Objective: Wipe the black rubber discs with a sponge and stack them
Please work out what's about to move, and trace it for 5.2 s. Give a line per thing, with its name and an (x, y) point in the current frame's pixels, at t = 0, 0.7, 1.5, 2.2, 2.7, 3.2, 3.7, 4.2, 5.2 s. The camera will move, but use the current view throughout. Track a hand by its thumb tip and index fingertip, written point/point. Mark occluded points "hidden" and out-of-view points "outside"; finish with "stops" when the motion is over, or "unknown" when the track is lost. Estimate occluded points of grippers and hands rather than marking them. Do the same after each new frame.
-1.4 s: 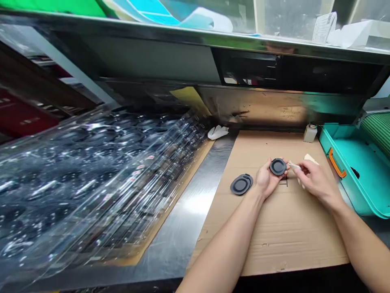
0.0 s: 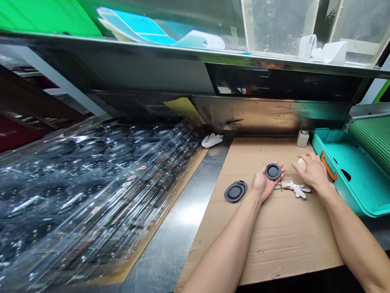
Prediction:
cream half-round sponge: (302, 164) (270, 173) (278, 179) (285, 166) (273, 171) (272, 170) (283, 166) (281, 167) (301, 168)
white cloth glove: (296, 189) (296, 189) (296, 189) (296, 189) (296, 189) (296, 189) (296, 189) (296, 189) (284, 170)
left hand: (265, 164)/(275, 164) (268, 166)/(276, 160) (269, 165)/(277, 164) (269, 166)/(277, 167) (269, 167)/(277, 165) (268, 167)/(275, 164) (268, 167)/(276, 163) (269, 167)/(278, 165) (265, 163)/(280, 171)
right hand: (294, 168)/(296, 163) (272, 176)/(271, 169) (280, 177)/(275, 174) (286, 167)/(283, 162) (275, 171)/(277, 163) (274, 172)/(277, 166) (281, 169)/(283, 162) (278, 170)/(279, 166) (287, 171)/(281, 168)

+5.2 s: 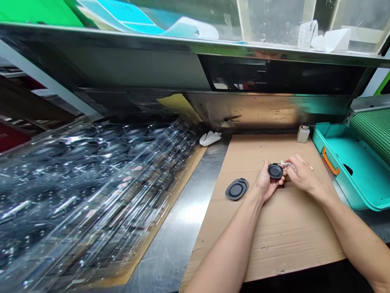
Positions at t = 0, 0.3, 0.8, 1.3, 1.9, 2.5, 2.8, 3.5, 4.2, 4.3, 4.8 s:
black rubber disc: (275, 171) (281, 176) (283, 179) (283, 179) (289, 179) (274, 171) (269, 171) (276, 169) (275, 168) stops
cream half-round sponge: (310, 167) (310, 167) (310, 167) (310, 167) (310, 167) (310, 167) (310, 167) (285, 160) (288, 168) (282, 171) (296, 161)
white cloth glove: (287, 165) (286, 167) (284, 170) hidden hidden (291, 171) (297, 192) stops
left hand: (267, 159)/(283, 166) (273, 159)/(285, 177) (279, 162)/(284, 181) (277, 161)/(284, 181) (279, 164)/(284, 184) (265, 166)/(278, 168) (262, 166)/(277, 167) (269, 161)/(279, 158) (267, 162)/(275, 159) (268, 162)/(277, 160) (263, 162)/(272, 159)
right hand: (289, 166)/(284, 164) (283, 167)/(281, 167) (284, 169)/(282, 173) (282, 171)/(282, 174) (284, 172)/(284, 175) (286, 169)/(286, 175) (289, 162)/(293, 171) (275, 174)/(275, 169) (282, 175)/(279, 162) (278, 179)/(276, 165) (290, 167)/(288, 162)

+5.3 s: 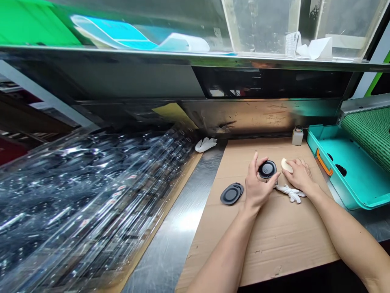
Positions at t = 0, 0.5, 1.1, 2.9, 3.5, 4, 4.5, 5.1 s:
black rubber disc: (267, 169) (267, 174) (224, 198) (231, 189) stops
black rubber disc: hidden hidden hidden (300, 158) (266, 172) (263, 169) (267, 171) (269, 170)
cream half-round sponge: (286, 165) (287, 166) (288, 166) hidden (271, 167) (266, 166) (270, 164) (276, 173)
left hand: (274, 171)/(256, 154) (276, 171)/(272, 165) (221, 190)/(222, 187) (304, 158)/(303, 152) (263, 165)/(267, 165) (261, 163)/(270, 160) (264, 164)/(274, 163) (266, 162)/(274, 162)
right hand: (285, 170)/(286, 163) (285, 169)/(286, 163) (285, 170)/(286, 163) (286, 172)/(285, 168) (273, 176)/(269, 167) (268, 176)/(266, 168) (269, 177)/(267, 168) (276, 173)/(274, 166)

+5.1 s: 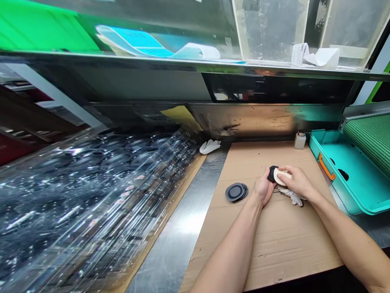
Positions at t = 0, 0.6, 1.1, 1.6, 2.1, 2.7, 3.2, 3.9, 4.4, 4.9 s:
cream half-round sponge: (281, 177) (285, 177) (276, 169) (278, 167) (282, 166) (296, 169) stops
white cloth glove: (292, 195) (292, 195) (292, 195) (292, 195) (292, 195) (286, 176) (278, 173) (285, 181) (291, 187) (290, 183)
left hand: (269, 166)/(277, 166) (270, 166)/(278, 168) (268, 168)/(276, 167) (268, 169)/(276, 168) (267, 169)/(276, 166) (262, 167)/(272, 163) (272, 168)/(279, 168) (276, 168)/(281, 171) (264, 168)/(275, 167) (260, 167)/(272, 167)
right hand: (279, 177)/(277, 169) (283, 176)/(279, 172) (277, 170)/(278, 165) (277, 170)/(278, 163) (281, 170)/(282, 163) (285, 180)/(284, 181) (277, 175)/(275, 175) (280, 176)/(279, 177) (288, 178)/(288, 179) (288, 172)/(290, 176)

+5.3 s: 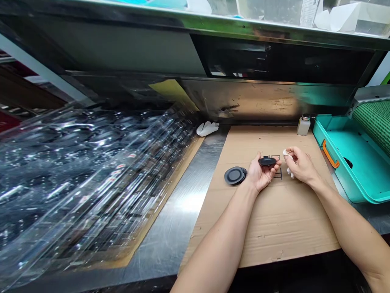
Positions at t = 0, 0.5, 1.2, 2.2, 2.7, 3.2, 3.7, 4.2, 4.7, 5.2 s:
black rubber disc: (267, 162) (279, 170) (281, 172) (274, 165) (275, 166) (279, 170) (282, 173) (280, 174) (271, 165) (276, 169)
cream half-round sponge: (298, 154) (298, 154) (298, 154) (298, 154) (298, 154) (298, 154) (298, 154) (298, 154) (298, 158) (282, 160)
white cloth glove: (288, 165) (286, 163) (287, 165) (293, 157) (288, 161) (289, 164) (287, 165) (291, 166) (302, 182) (302, 182)
left hand: (261, 154)/(278, 157) (275, 151)/(284, 169) (278, 154)/(288, 169) (268, 156)/(284, 162) (272, 157)/(285, 164) (276, 158)/(289, 169) (279, 158)/(291, 172) (276, 159)/(290, 169) (267, 157)/(282, 162) (270, 155)/(287, 166)
right hand: (286, 156)/(285, 153) (281, 162)/(279, 162) (283, 164)/(281, 165) (286, 156)/(284, 156) (283, 161)/(281, 162) (284, 164)/(283, 166) (284, 166)/(285, 170) (287, 165)/(287, 169) (295, 164)/(297, 156) (286, 169)/(277, 160)

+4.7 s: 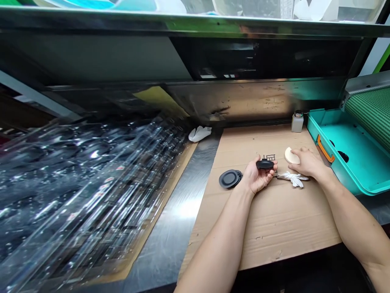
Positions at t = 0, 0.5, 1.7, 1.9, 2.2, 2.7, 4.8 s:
cream half-round sponge: (292, 155) (274, 158) (283, 160) (286, 148) (272, 160) (271, 154) (293, 150)
left hand: (261, 157)/(276, 161) (264, 154)/(281, 164) (259, 153)/(279, 162) (258, 153)/(278, 160) (263, 152)/(276, 151) (262, 152)/(277, 150) (307, 288)/(300, 267)
right hand: (290, 161)/(291, 153) (281, 168)/(270, 159) (290, 163)/(286, 161) (289, 152)/(286, 146) (270, 167)/(270, 154) (271, 165)/(267, 155) outside/(384, 224)

